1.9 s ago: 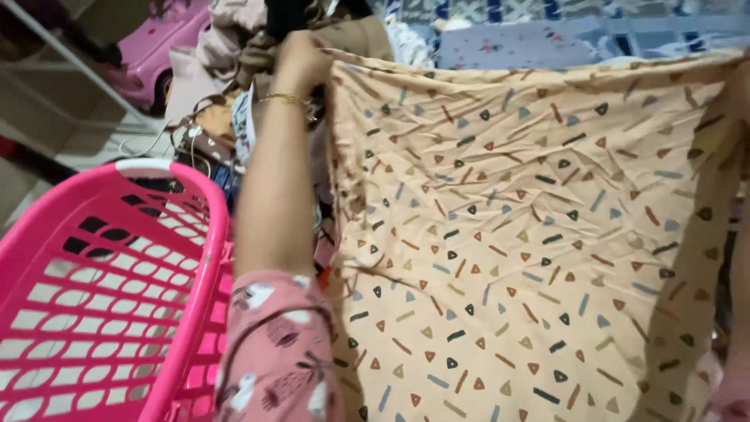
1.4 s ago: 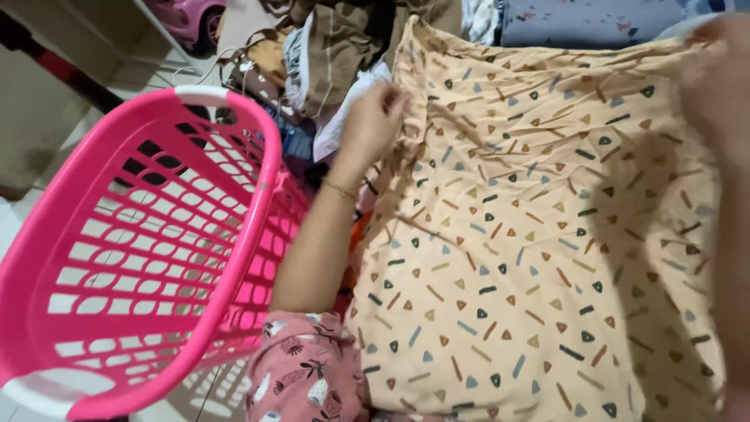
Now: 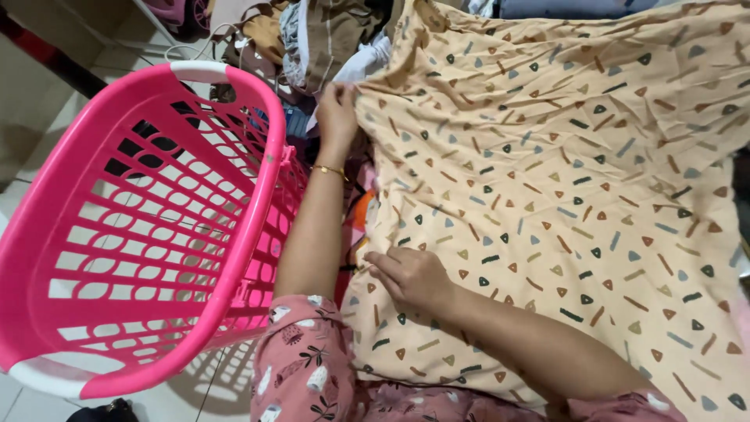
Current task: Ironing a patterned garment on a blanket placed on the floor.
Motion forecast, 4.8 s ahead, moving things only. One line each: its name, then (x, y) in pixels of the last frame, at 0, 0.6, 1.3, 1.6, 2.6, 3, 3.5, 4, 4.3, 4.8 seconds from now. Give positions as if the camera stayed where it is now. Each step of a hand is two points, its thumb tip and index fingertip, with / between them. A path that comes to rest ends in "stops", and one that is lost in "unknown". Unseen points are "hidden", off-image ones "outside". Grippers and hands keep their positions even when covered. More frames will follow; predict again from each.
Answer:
peach patterned garment: (545, 199) (537, 189) (539, 199) (535, 196) (544, 192) (536, 200) (528, 192) (526, 193) (516, 189) (529, 191)
black and silver clothes iron: (742, 199) (742, 199) (684, 220) (660, 228) (449, 199) (622, 215) (495, 217) (629, 248) (561, 206) (520, 176)
left hand: (353, 86)/(350, 87) (416, 219)/(401, 181) (365, 160)/(360, 166) (364, 155)/(359, 162) (359, 157)/(356, 161) (356, 156)/(355, 160) (357, 157)/(354, 160) (357, 157)/(355, 161) (355, 158)/(356, 160) (349, 157)/(349, 158)
right hand: (371, 269)/(368, 259) (565, 265)/(579, 230) unknown

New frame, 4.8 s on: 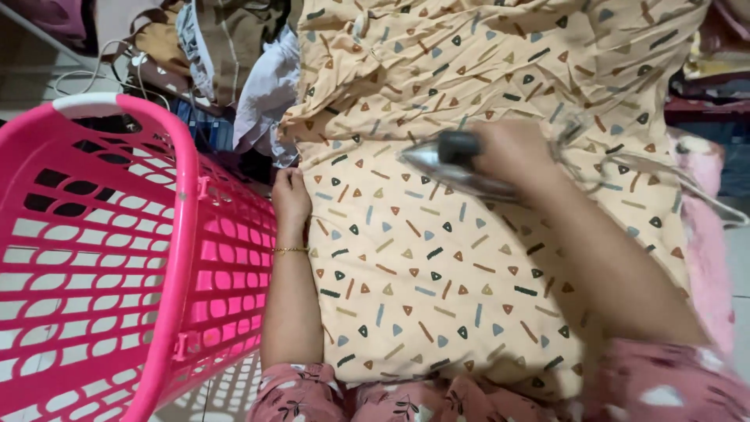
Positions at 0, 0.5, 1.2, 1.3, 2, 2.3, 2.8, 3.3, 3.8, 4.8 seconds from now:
peach patterned garment: (486, 170) (483, 169) (479, 166) (479, 166) (452, 187) (466, 191) (477, 184) (471, 179) (467, 195) (491, 242)
black and silver clothes iron: (471, 164) (547, 178) (578, 242) (625, 219) (555, 174) (660, 195) (683, 219) (707, 189) (697, 150) (697, 150)
left hand: (296, 168)/(296, 169) (301, 165)/(301, 168) (287, 161)/(301, 171) (289, 158)/(302, 168) (320, 172)/(301, 171) (334, 190)/(320, 201) (347, 191)/(345, 194) (309, 177)/(310, 169) (315, 202)/(320, 204) (309, 306)/(286, 292)
right hand: (483, 158)/(477, 145) (560, 173)/(557, 150) (598, 240)/(601, 220) (644, 216)/(659, 197) (570, 169)/(585, 153) (690, 192)/(712, 172) (718, 221)/(745, 203) (742, 179)/outside (633, 170)/(664, 169) (665, 318)/(679, 324)

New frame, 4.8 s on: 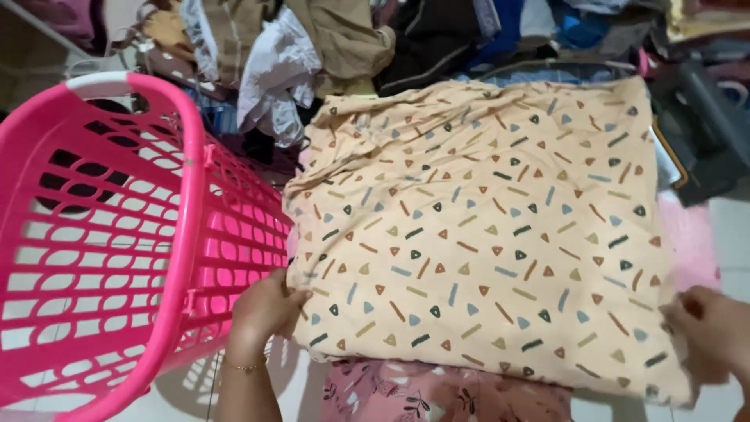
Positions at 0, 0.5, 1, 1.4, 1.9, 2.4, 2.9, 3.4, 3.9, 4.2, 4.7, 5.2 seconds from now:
peach patterned garment: (486, 229) (492, 240) (494, 237) (463, 235) (451, 232) (463, 232) (451, 211) (466, 233) (457, 239) (469, 242) stops
black and silver clothes iron: (697, 135) (666, 153) (638, 169) (617, 180) (607, 202) (624, 207) (618, 213) (618, 140) (575, 200) (563, 166) (542, 155) (523, 220)
left hand: (308, 287)/(288, 275) (340, 144)/(335, 131) (327, 112)/(306, 117) (310, 102)/(300, 110) (406, 107)/(396, 79) (588, 91)/(585, 91) (651, 101)/(654, 98) (519, 101)/(508, 101) (437, 108)/(432, 107) (431, 108)/(427, 99) (416, 97)/(414, 90) (409, 102)/(408, 93)

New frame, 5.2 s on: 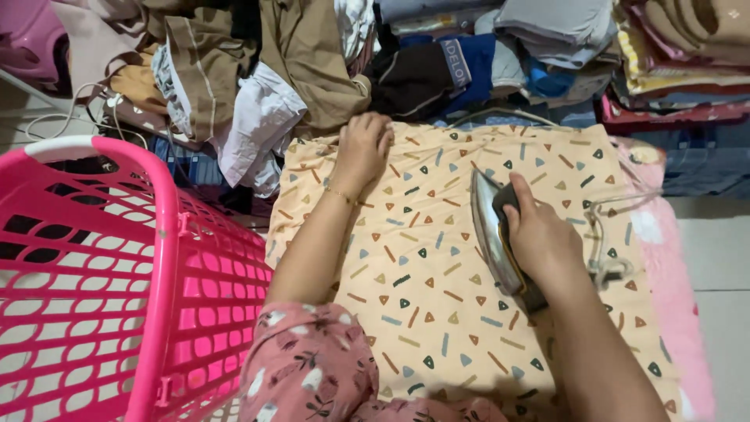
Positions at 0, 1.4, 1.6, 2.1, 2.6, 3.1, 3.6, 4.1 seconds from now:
peach patterned garment: (457, 264) (468, 256) (471, 260) (465, 253) (469, 250) (465, 250) (463, 247) (457, 252)
black and silver clothes iron: (506, 238) (457, 217) (421, 186) (463, 196) (391, 263) (355, 205) (446, 174) (554, 223)
left hand: (390, 131)/(388, 123) (327, 151)/(322, 141) (314, 138)/(306, 135) (291, 162)/(278, 168) (283, 163)/(282, 170) (276, 171)/(281, 177) (300, 168)/(284, 175) (294, 165)/(281, 176)
right hand: (508, 204)/(516, 169) (458, 203)/(463, 182) (426, 173)/(434, 154) (460, 183)/(467, 160) (395, 255)/(389, 236) (364, 186)/(356, 173) (464, 162)/(464, 145) (570, 211)/(579, 187)

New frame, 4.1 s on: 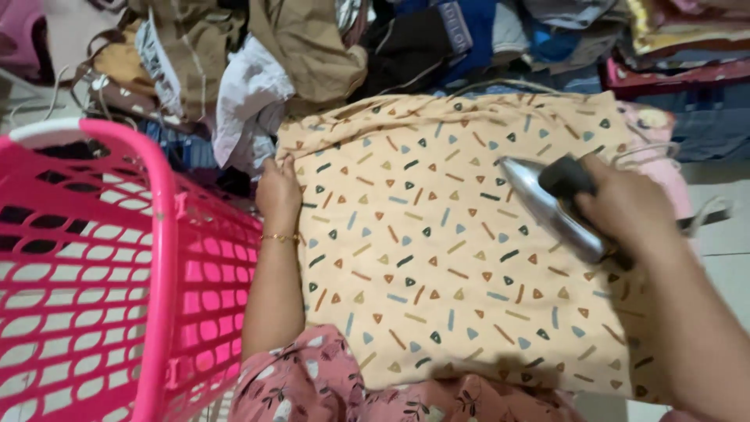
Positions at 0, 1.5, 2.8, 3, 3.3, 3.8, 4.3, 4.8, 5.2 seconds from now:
peach patterned garment: (463, 240) (479, 260) (477, 200) (474, 196) (469, 223) (456, 240) (469, 243) (464, 250) (448, 260)
black and silver clothes iron: (565, 209) (646, 156) (660, 161) (661, 162) (661, 162) (661, 162) (597, 105) (587, 147) (477, 210)
left hand: (290, 156)/(278, 167) (343, 123)/(327, 117) (238, 51)/(249, 39) (245, 25)/(254, 24) (251, 109)/(257, 98) (284, 260)/(283, 237) (290, 156)/(271, 159) (291, 160)/(265, 155) (270, 150)/(260, 156)
right hand: (583, 196)/(591, 171) (666, 140)/(703, 124) unknown

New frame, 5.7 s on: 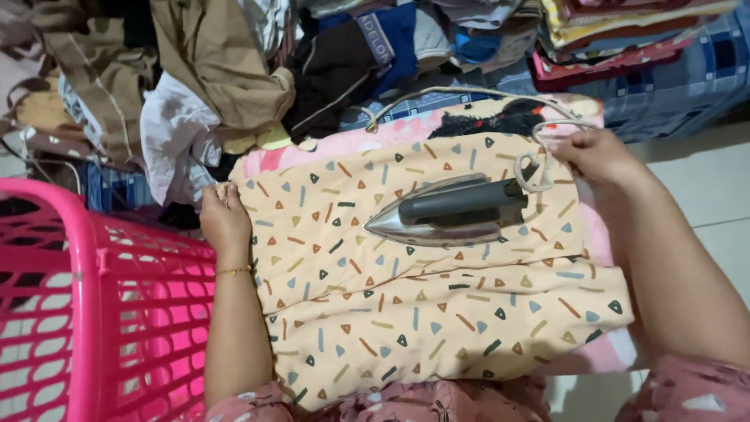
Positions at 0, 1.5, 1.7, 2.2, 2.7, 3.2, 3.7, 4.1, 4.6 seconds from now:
peach patterned garment: (428, 264) (432, 251) (437, 256) (430, 248) (427, 250) (405, 260) (428, 252) (418, 250) (422, 253)
black and silver clothes iron: (451, 211) (451, 211) (451, 211) (451, 211) (451, 211) (395, 229) (506, 207) (469, 221) (483, 225)
left hand: (232, 186)/(224, 192) (230, 149)/(220, 152) (240, 153)/(224, 158) (306, 245)/(280, 213) (238, 252)/(213, 245) (253, 273)/(246, 290) (248, 275)/(241, 277) (252, 264)/(246, 269) (246, 266)/(241, 274)
right hand: (555, 147)/(557, 157) (572, 110)/(575, 103) (557, 116)/(567, 115) (556, 198)/(564, 195) (546, 191)/(554, 176) (413, 214)/(413, 198) (526, 195)/(531, 179) (480, 215)/(481, 201) (498, 218)/(502, 206)

